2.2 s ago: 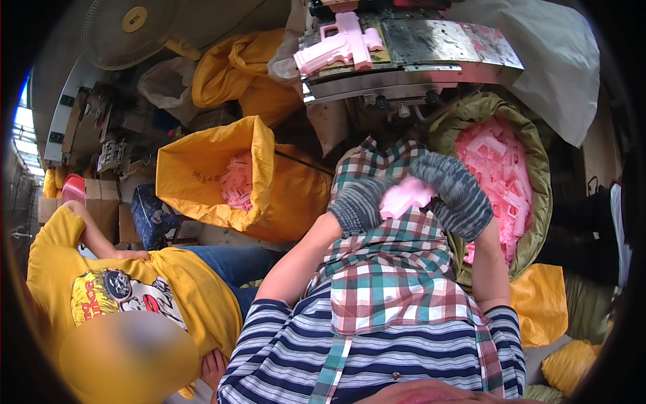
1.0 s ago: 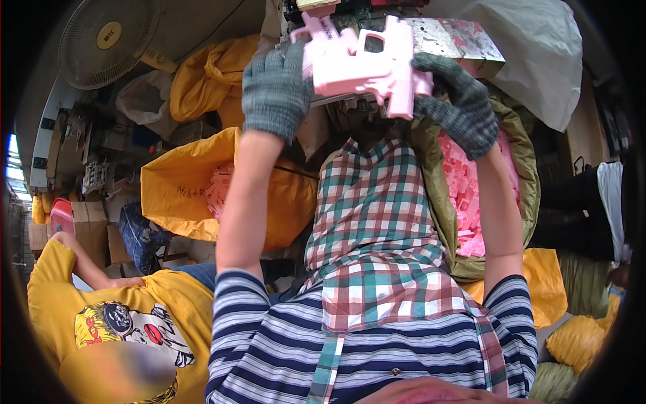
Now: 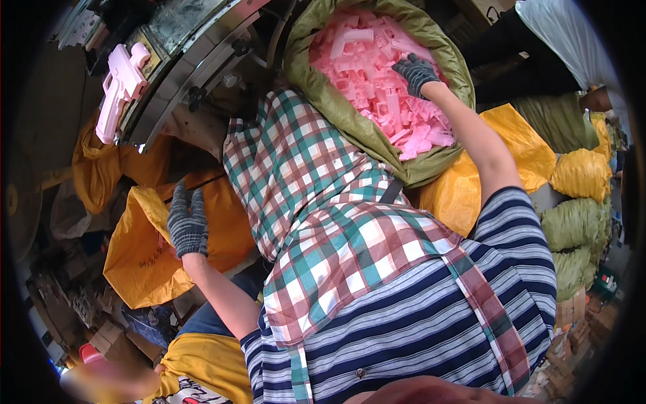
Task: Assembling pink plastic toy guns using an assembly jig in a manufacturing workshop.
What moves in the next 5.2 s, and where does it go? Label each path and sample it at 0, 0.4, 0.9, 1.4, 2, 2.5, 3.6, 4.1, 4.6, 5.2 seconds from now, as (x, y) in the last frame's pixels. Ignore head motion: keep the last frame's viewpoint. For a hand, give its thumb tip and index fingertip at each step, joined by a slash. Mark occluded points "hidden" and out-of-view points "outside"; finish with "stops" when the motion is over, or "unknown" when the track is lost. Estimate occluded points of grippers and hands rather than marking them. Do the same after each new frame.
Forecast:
pink toy gun: hidden (284, 105) (237, 161) (201, 93) (121, 82) (118, 90) (118, 90) (113, 166) hidden hidden
pink toy gun: hidden hidden hidden hidden hidden hidden (216, 92) (132, 81) (115, 92) (115, 92)
left hand: (196, 194)/(183, 184) (267, 164)/(246, 134) (213, 170)/(218, 153) (129, 104)/(106, 92) (160, 230)/(136, 228) (214, 194)/(199, 181) (146, 118)/(94, 127) (138, 191)/(109, 190) (173, 223)/(160, 217) (208, 202)/(195, 190)
right hand: (408, 76)/(395, 63) (276, 109)/(265, 72) (284, 165)/(257, 154) (270, 101)/(245, 53) (163, 56)/(140, 41) (388, 59)/(402, 40) (292, 99)/(271, 59) (184, 65)/(155, 48) (283, 98)/(264, 86) (359, 85)/(367, 57)

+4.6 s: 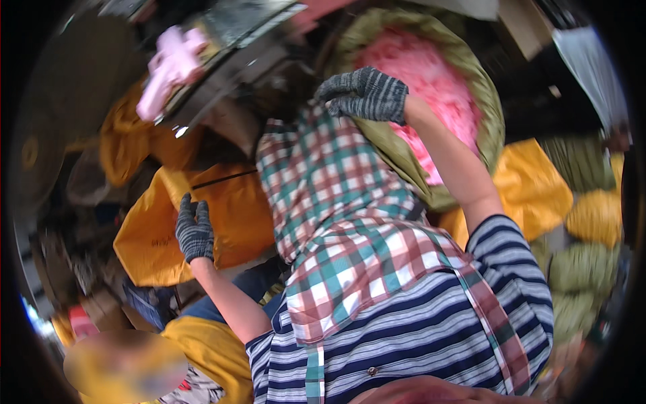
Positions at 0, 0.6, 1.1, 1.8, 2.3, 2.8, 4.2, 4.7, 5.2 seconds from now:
pink toy gun: (172, 67) (172, 67) (172, 67) (172, 67) (176, 53) hidden hidden hidden hidden
pink toy gun: hidden hidden hidden (290, 126) (229, 56) (182, 64) (182, 64) (172, 55) (158, 215)
pink toy gun: hidden hidden hidden hidden hidden hidden (263, 108) (204, 73) (180, 68)
left hand: (201, 205)/(189, 197) (241, 192)/(230, 179) (266, 184)/(255, 165) (290, 156)/(293, 143) (177, 80)/(152, 64) (178, 221)/(154, 220) (247, 128)/(238, 106) (178, 101)/(155, 81) (164, 233)/(150, 236)
right hand: (335, 109)/(318, 94) (402, 107)/(413, 81) (392, 123)/(379, 98) (337, 141)/(311, 99) (289, 61)/(268, 20) (231, 33)/(208, 15) (313, 119)/(295, 107) (262, 68)/(238, 28) (232, 40)/(214, 21)

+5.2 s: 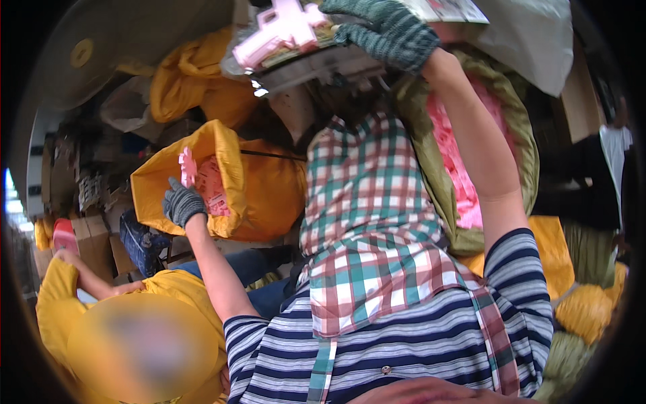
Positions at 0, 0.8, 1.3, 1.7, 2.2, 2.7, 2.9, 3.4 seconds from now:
pink toy gun: (281, 30) (281, 30) (281, 30) (286, 24) (180, 138) hidden hidden hidden
pink toy gun: hidden hidden (360, 148) (368, 82) (278, 28) stops
left hand: (188, 186)/(172, 184) (298, 166)/(291, 152) (346, 179)/(345, 151) (271, 36)/(247, 15) (192, 157)/(159, 147) (258, 157)/(248, 140) (283, 161)/(273, 144) (326, 170)/(324, 148)
right hand: (343, 30)/(331, 5) (462, 168)/(458, 139) (401, 161)/(388, 127) (411, 109)/(406, 66) (316, 22)/(297, 6) (455, 155)/(455, 129) (470, 158)/(466, 137) (463, 169)/(461, 144)

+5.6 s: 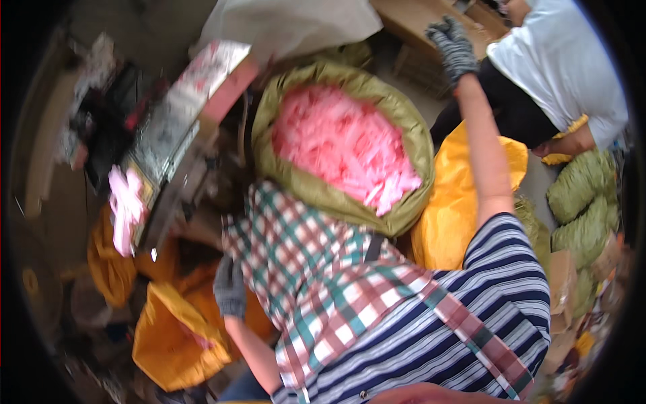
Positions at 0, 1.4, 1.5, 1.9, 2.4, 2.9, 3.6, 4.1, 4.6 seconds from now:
pink toy gun: (126, 205) (126, 205) (126, 205) (126, 205) (126, 205) (126, 205) (126, 205) (126, 205) (133, 190)
pink toy gun: hidden hidden hidden hidden hidden (331, 148) (273, 238) (262, 204) (239, 187)
green woven sack of pink parts: (343, 146) (352, 163) (359, 163) (361, 165) (344, 173) stops
left hand: (236, 265)/(231, 257) (322, 210)/(317, 208) (334, 220)/(328, 216) (342, 243)/(338, 221) (326, 231)/(319, 214) (291, 233)/(279, 218) (269, 260)/(268, 246) (176, 252)/(158, 245) (142, 207)/(115, 196)
right hand: (427, 26)/(436, 16) (456, 117)/(456, 104) (473, 119)/(470, 110) (446, 106)/(454, 97) (342, 107)/(351, 91) (342, 146)/(334, 119) (302, 236)/(284, 232) (299, 206)/(276, 179) (276, 190)/(254, 155)

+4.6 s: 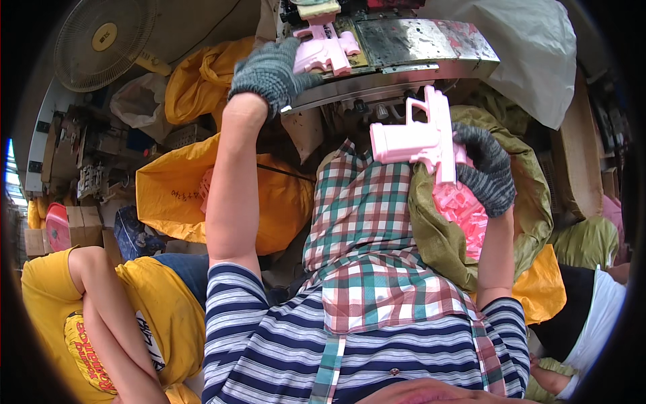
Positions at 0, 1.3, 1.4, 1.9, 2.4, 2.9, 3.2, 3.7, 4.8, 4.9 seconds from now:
pink toy gun: (422, 139) (308, 54) (308, 54) (308, 54) (313, 55) (205, 142) hidden hidden hidden hidden
pink toy gun: hidden hidden (449, 198) (400, 170) (419, 135) (323, 57) (325, 58) (325, 58) (320, 52) (327, 47)
pink toy gun: hidden hidden hidden hidden hidden hidden hidden hidden (404, 119) (399, 106)
left hand: (318, 68)/(295, 35) (319, 199)/(320, 177) (321, 202)/(323, 180) (383, 190)/(380, 161) (320, 80)/(284, 46) (219, 165)/(191, 147) (240, 187)/(222, 168) (321, 195)/(317, 173) (316, 77)/(288, 40) (308, 76)/(291, 42)
right hand: (452, 171)/(458, 133) (453, 197)/(455, 172) (458, 199)/(458, 177) (424, 183)/(417, 150) (453, 165)/(459, 129) (360, 65)/(345, 41) (414, 95)/(403, 79) (448, 170)/(457, 149) (439, 149)/(442, 108) (428, 139)/(432, 96)

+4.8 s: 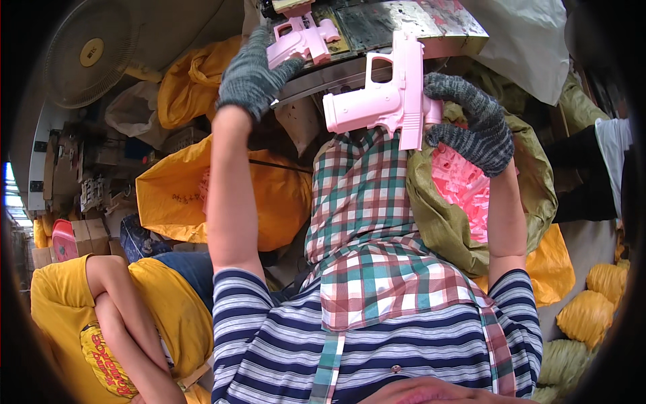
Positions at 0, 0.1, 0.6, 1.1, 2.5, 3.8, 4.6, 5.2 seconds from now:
pink toy gun: (303, 40) (309, 34) (209, 177) hidden hidden hidden hidden hidden
pink toy gun: (390, 97) (382, 84) (310, 42) (302, 45) (302, 45) hidden hidden hidden
pink toy gun: hidden hidden hidden hidden (390, 102) (294, 47) (294, 47) (304, 37)
pink toy gun: hidden hidden hidden hidden hidden hidden (373, 143) (389, 128)
left hand: (300, 65)/(270, 31) (292, 65)/(273, 33) (217, 182)/(186, 165) (293, 180)/(280, 155) (298, 60)/(260, 28) (294, 182)/(282, 162) (361, 152)/(370, 145) (278, 51)/(259, 31)
right hand: (432, 128)/(432, 84) (420, 118)/(419, 73) (351, 38)/(338, 19) (431, 152)/(434, 133) (429, 123)/(427, 80) (464, 176)/(460, 152) (397, 210)/(378, 199) (426, 154)/(426, 118)

